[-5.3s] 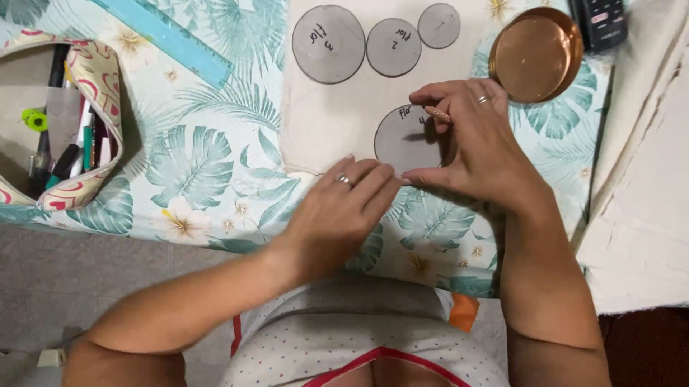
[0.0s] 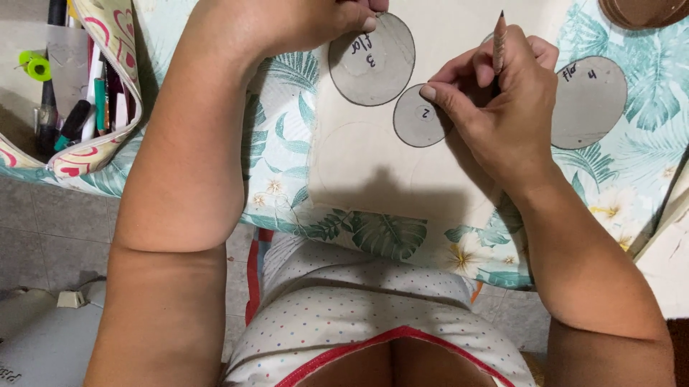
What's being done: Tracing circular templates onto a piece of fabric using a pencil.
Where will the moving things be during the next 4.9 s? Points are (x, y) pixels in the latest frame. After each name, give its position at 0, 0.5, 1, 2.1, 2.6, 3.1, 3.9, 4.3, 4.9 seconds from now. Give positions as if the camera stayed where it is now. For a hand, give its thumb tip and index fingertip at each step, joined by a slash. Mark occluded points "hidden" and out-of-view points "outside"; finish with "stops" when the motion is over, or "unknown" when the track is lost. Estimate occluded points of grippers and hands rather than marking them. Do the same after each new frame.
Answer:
pencil with black end: (498, 52) (491, 53) (436, 94) (406, 125) (441, 99) (450, 99) (448, 104) stops
right hand: (420, 86)/(458, 78) (418, 83)/(481, 80) (442, 84)/(436, 115) (411, 97)/(415, 116) (438, 96)/(445, 108) (411, 159)/(434, 89) (408, 153)/(427, 87) stops

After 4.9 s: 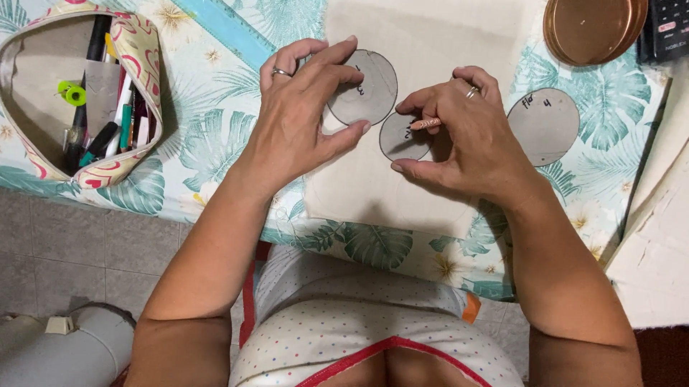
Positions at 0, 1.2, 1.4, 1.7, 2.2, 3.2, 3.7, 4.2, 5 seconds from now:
pencil with black end: (426, 125) (424, 130) (425, 127) (492, 107) (423, 92) (306, 67) (303, 66) (316, 48) (399, 37)
left hand: (367, 124)/(358, 79) (360, 138)/(373, 100) (352, 135)/(372, 99) (345, 137)/(372, 100) (346, 134)/(374, 97) (360, 133)/(373, 151) (364, 136)/(374, 149) (360, 120)/(357, 108) (332, 110)/(360, 102)
right hand: (394, 166)/(407, 111) (392, 168)/(409, 123) (392, 170)/(406, 114) (435, 132)/(472, 102) (535, 65)/(522, 65) (294, 67)/(314, 68) (289, 65)/(322, 65) (312, 11)/(330, 35) (399, 27)/(399, 30)

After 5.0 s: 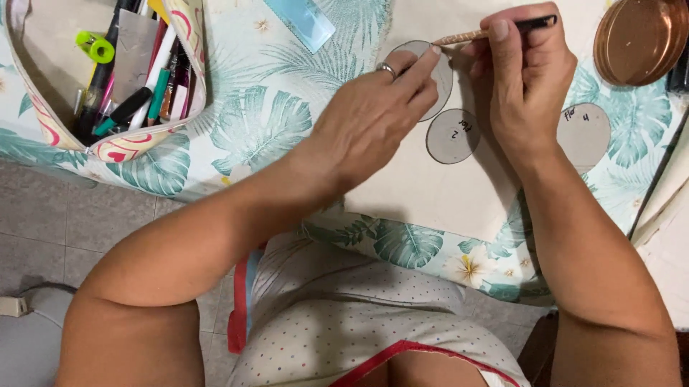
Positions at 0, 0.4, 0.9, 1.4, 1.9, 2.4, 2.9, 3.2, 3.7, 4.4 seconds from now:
pencil with black end: (495, 32) (502, 78) (436, 137) (388, 121) (415, 89) (646, 80) (623, 78) (497, 131) (551, 93) (568, 91)
medium grey disc marked 2: (452, 135) (452, 135) (452, 135) (452, 135) (452, 135) (452, 135) (452, 135) (452, 135) (502, 106) (509, 103)
left hand: (388, 100)/(420, 95) (383, 90)/(415, 92) (392, 83)/(405, 93) (435, 79)/(419, 51) (422, 102)/(407, 83) (431, 70)/(422, 88) (461, 82)/(483, 54) (428, 101)/(473, 33) (418, 91)/(457, 41) (418, 95)/(457, 43)
right hand: (503, 21)/(491, 25) (511, 77)/(500, 72) (425, 130)/(430, 140) (389, 109)/(396, 113) (403, 84)/(402, 78) (636, 87)/(616, 95) (565, 100)/(602, 74) (455, 154)/(515, 119) (496, 128)/(538, 77) (498, 126)/(547, 74)

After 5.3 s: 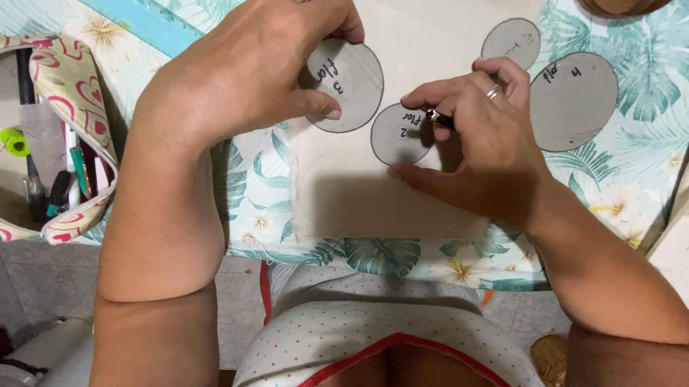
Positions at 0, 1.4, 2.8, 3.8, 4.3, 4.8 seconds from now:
pencil with black end: (441, 118) (579, 32) (474, 88) (433, 124) (428, 142) (437, 139)
medium grey disc marked 2: (402, 135) hidden (546, 39) (402, 141) stops
right hand: (393, 171)/(423, 112) (497, 98)/(541, 38) (433, 121)/(465, 72) (392, 174)/(426, 136) (391, 163)/(429, 143) (397, 166)/(431, 143)

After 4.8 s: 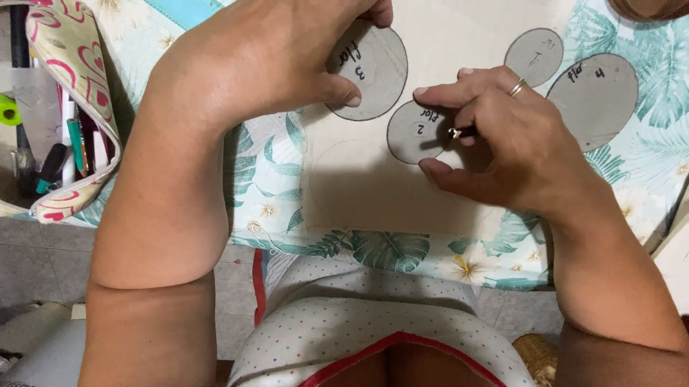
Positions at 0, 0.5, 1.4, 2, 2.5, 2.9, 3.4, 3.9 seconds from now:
pencil with black end: (464, 132) (455, 137) (587, 35) (679, 36) (611, 59) (611, 62) (593, 67) (578, 68)
large grey disc marked 3: (366, 70) (366, 70) (401, 22) (514, 81) (514, 86) (515, 86) (513, 90) (513, 92)
left hand: (341, 98)/(370, 26) (343, 97)/(372, 27) (403, 2)/(390, 2) (507, 41)/(514, 31) (517, 42)/(506, 27) (519, 44)/(499, 30) (519, 46)/(503, 33) (522, 47)/(506, 39)
right hand: (418, 159)/(459, 136) (415, 158)/(455, 138) (511, 97)/(577, 33) (597, 53)/(651, 53) (536, 133)/(566, 40) (550, 136)/(568, 45) (528, 146)/(564, 47) (509, 145)/(545, 45)

